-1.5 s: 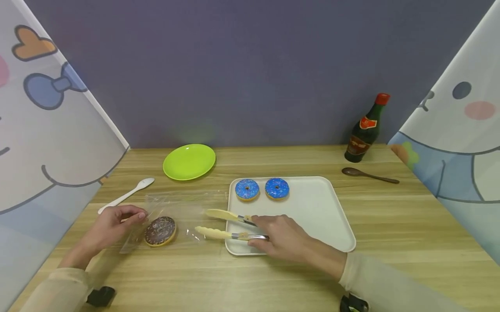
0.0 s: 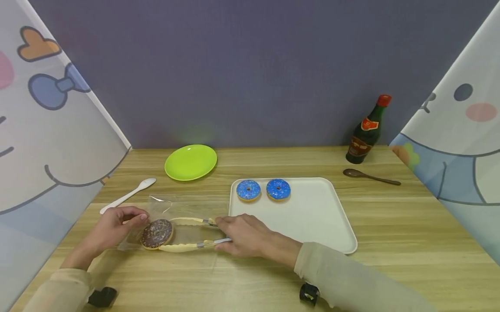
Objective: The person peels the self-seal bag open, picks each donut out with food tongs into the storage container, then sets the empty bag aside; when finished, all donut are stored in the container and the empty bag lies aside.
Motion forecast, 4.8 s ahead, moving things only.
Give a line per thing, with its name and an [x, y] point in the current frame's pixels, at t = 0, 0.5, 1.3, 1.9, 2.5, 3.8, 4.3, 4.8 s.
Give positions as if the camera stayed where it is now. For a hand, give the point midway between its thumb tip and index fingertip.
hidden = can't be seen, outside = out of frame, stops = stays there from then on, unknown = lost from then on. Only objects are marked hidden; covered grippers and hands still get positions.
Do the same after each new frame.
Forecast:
yellow-tipped metal food tongs: [198, 234] [202, 233] [230, 235] [267, 234] [313, 241] [342, 215] [345, 216] [379, 218]
chocolate sprinkle donut: [157, 234] [163, 230] [191, 226] [223, 218] [269, 216] [308, 190] stops
right hand: [212, 241] [217, 243] [248, 244] [285, 248] [335, 258] [364, 233] [368, 234] [399, 237]

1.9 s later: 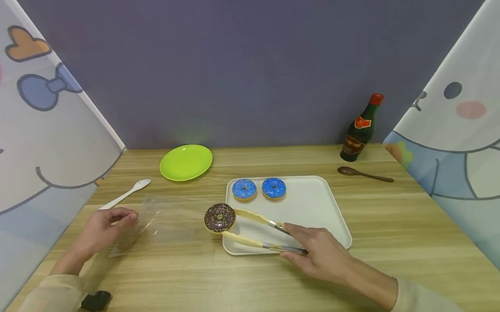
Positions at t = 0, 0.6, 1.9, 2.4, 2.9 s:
yellow-tipped metal food tongs: [263, 233] [309, 239] [336, 213] [339, 214] [373, 215]
chocolate sprinkle donut: [220, 218] [264, 214] [303, 189] stops
left hand: [128, 220] [127, 218] [127, 222] [129, 224] [134, 230]
right hand: [281, 246] [330, 255] [358, 229] [362, 230] [393, 233]

